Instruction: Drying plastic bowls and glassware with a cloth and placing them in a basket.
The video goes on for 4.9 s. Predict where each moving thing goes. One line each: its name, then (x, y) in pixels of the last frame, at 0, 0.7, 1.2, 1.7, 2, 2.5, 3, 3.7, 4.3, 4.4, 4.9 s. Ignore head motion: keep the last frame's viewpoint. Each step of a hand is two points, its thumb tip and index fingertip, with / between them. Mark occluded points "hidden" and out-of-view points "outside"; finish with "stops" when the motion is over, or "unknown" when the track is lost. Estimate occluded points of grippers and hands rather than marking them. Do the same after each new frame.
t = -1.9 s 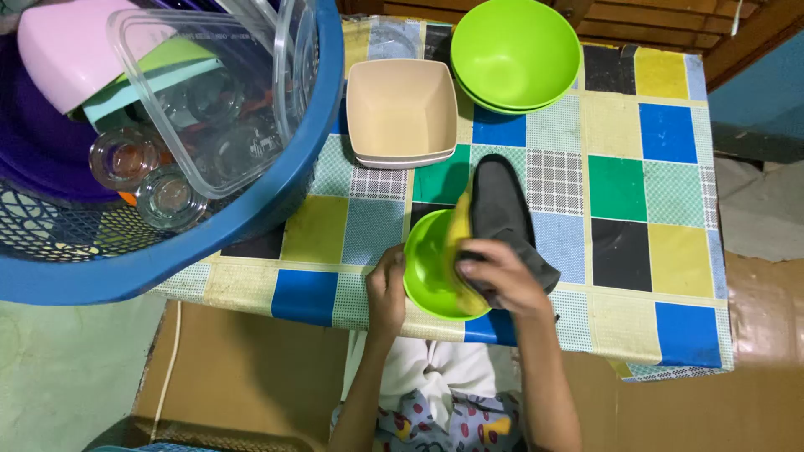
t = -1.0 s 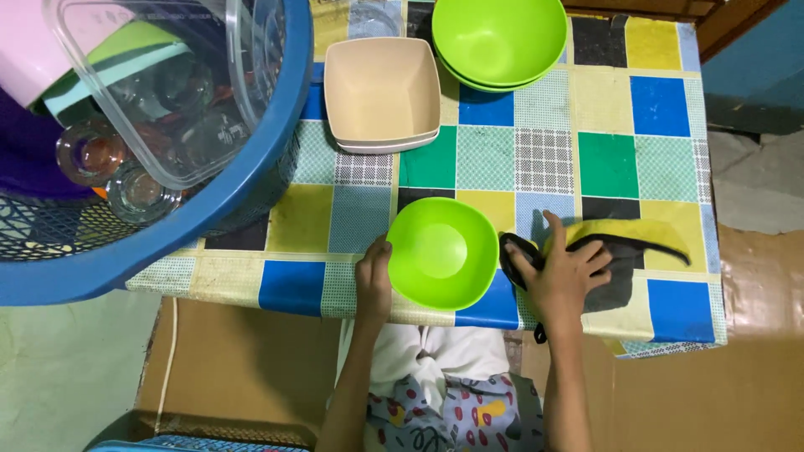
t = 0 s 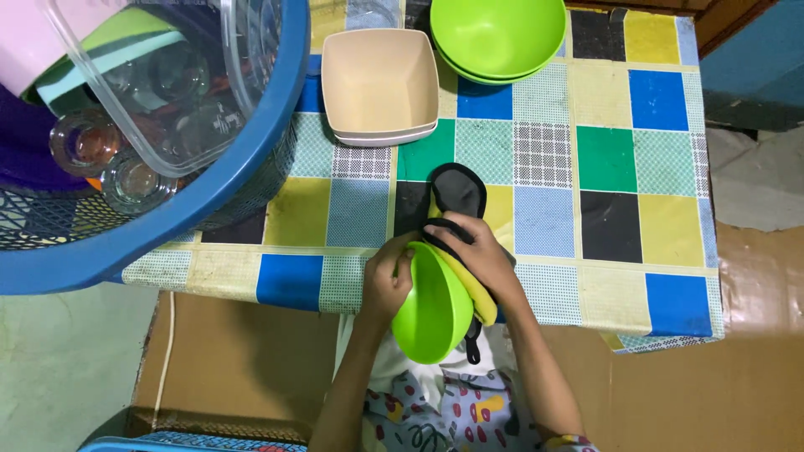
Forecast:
small green plastic bowl: (431, 303) (432, 301) (378, 276) (403, 238) (402, 236) (425, 209) (525, 159) (509, 147) stops
yellow and dark grey cloth: (462, 245) (462, 243) (455, 245) (459, 245) (461, 245) (466, 273) (495, 256) (489, 238) stops
large round blue dish basket: (100, 110) (100, 110) (100, 110) (100, 110) (100, 110) (100, 110) (100, 110) (100, 110) (102, 103) (106, 97) (130, 90)
left hand: (407, 251)/(413, 236) (405, 246)/(369, 218) (371, 235)/(360, 215) (377, 223)/(358, 213) (377, 224)/(354, 212) (385, 226)/(347, 205) (312, 227)/(256, 215) (311, 225)/(268, 216) (106, 292)/(93, 258) (120, 302)/(116, 265) (133, 264)/(145, 252)
right hand: (436, 231)/(441, 222) (426, 235)/(422, 239) (425, 259)/(425, 250) (420, 285)/(416, 257) (435, 284)/(437, 255) (462, 236)/(462, 203) (546, 198)/(517, 181) (496, 200)/(563, 192) (208, 266)/(186, 223) (220, 245)/(194, 220) (239, 238)/(211, 225)

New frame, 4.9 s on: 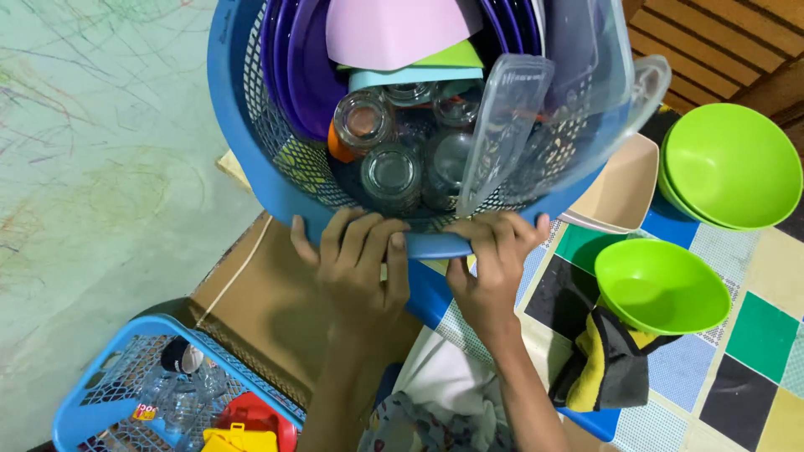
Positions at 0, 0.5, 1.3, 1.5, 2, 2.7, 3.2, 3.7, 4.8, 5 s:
large round blue dish basket: (421, 90) (418, 99) (417, 121) (417, 122) (421, 130) (417, 131) (417, 131) (417, 122) (418, 98) (418, 91)
left hand: (397, 234)/(400, 227) (396, 242)/(401, 241) (401, 283)/(408, 282) (401, 291)/(408, 289) (403, 299)/(412, 293) (404, 301)/(412, 296) (404, 303)/(412, 294) (398, 287)/(408, 281) (393, 236)/(396, 231) (394, 230)/(400, 224)
right hand: (455, 248)/(453, 231) (457, 264)/(453, 246) (442, 285)/(446, 279) (443, 290)/(446, 286) (440, 297)/(446, 293) (440, 296)/(446, 294) (440, 298)/(446, 294) (443, 291)/(445, 280) (452, 249)/(451, 231) (450, 245)/(453, 222)

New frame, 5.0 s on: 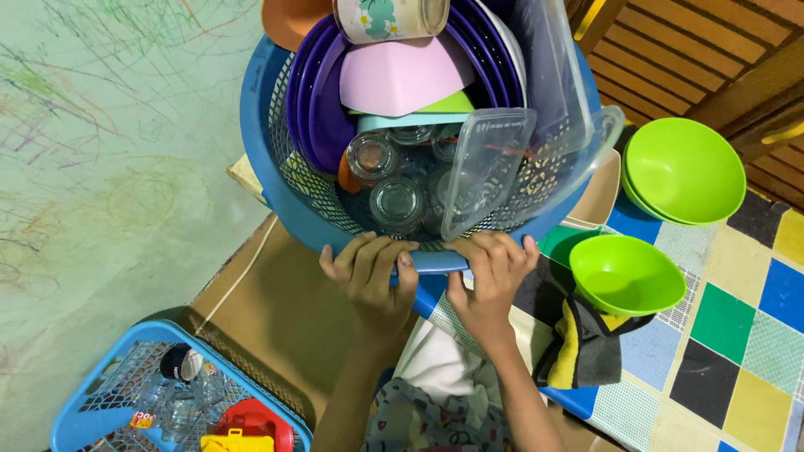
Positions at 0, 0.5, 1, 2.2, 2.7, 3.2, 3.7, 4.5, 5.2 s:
left hand: (406, 255)/(410, 248) (404, 245)/(408, 244) (470, 281)/(470, 261) (651, 355)/(664, 331) (745, 261)/(747, 247) outside outside unknown
right hand: (453, 264)/(456, 245) (454, 265)/(454, 241) (469, 293)/(479, 253) (721, 401)/(727, 363) outside outside outside unknown

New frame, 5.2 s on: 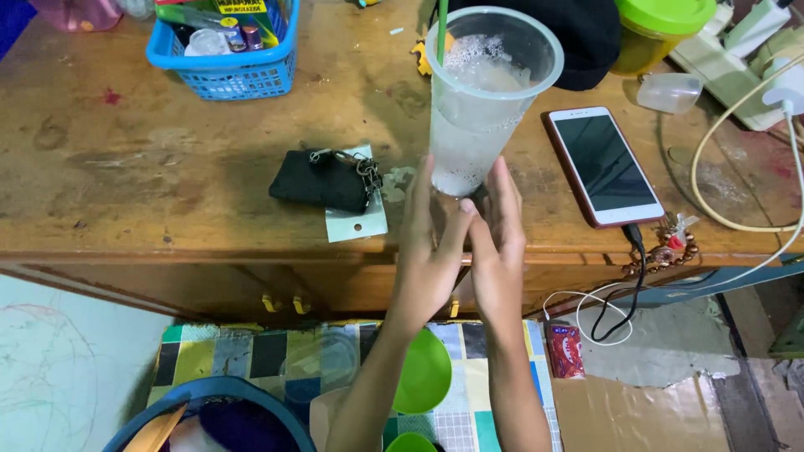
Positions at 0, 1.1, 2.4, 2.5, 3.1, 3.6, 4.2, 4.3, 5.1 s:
left hand: (463, 206)/(426, 161) outside outside outside outside outside outside outside outside
right hand: (470, 210)/(498, 159) outside outside outside outside outside outside outside outside

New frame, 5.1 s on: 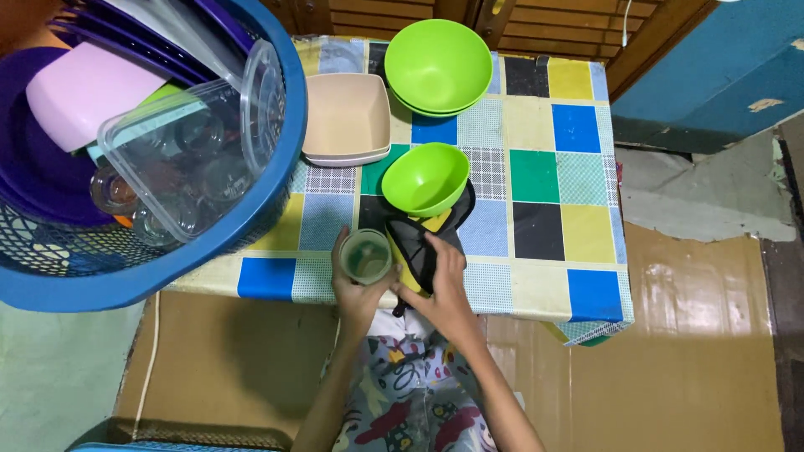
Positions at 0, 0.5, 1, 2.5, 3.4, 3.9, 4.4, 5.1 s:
flower-patterned cup: (366, 257) (377, 252) (379, 252) (379, 253) (379, 250) (382, 248) (385, 243) (385, 242)
left hand: (397, 270)/(348, 229) (408, 269)/(354, 227) (408, 271)/(354, 225) (405, 273)/(358, 228) (403, 273)/(358, 227) (405, 273)/(360, 224) (406, 269)/(361, 219) (407, 267)/(353, 223)
right hand: (396, 286)/(429, 234) (422, 265)/(420, 239) (415, 270)/(415, 242) (415, 272)/(415, 246) (413, 271)/(411, 251) (415, 266)/(417, 247) (418, 267)/(417, 243) (430, 242)/(432, 232)

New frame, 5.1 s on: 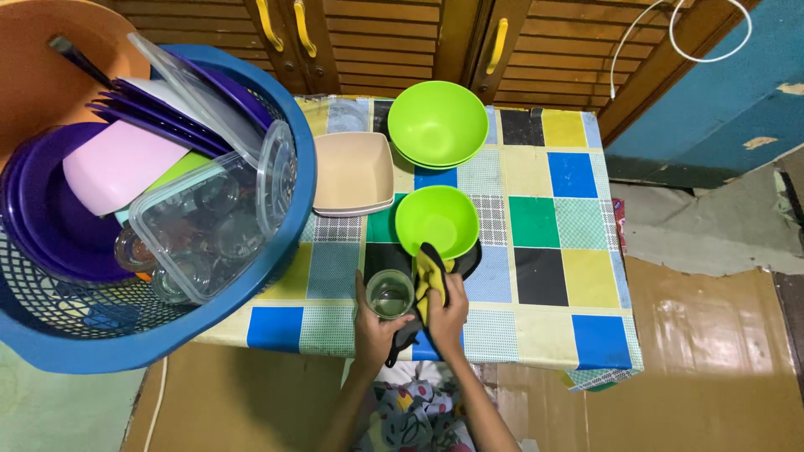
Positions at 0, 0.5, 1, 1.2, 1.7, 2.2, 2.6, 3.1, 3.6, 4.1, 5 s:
flower-patterned cup: (389, 294) (388, 291) (389, 292) (387, 292) (388, 292) (387, 290) (389, 290) (390, 292) (400, 275) (402, 297) (394, 279)
left hand: (412, 315)/(358, 273) (411, 317)/(360, 272) (409, 315)/(375, 274) (409, 318)/(373, 274) (409, 319)/(373, 272) (409, 318)/(374, 271) (409, 314)/(374, 270) (411, 313)/(374, 270) (417, 299)/(382, 257) (423, 315)/(376, 273) (416, 296)/(381, 252)
right hand: (434, 290)/(435, 279) (429, 297)/(432, 281) (414, 325)/(419, 293) (409, 320)/(415, 299) (413, 321)/(415, 294) (423, 326)/(423, 308) (418, 319)/(424, 310) (420, 311)/(426, 300) (420, 302)/(427, 288) (421, 304)/(430, 281) (415, 298)/(426, 284)

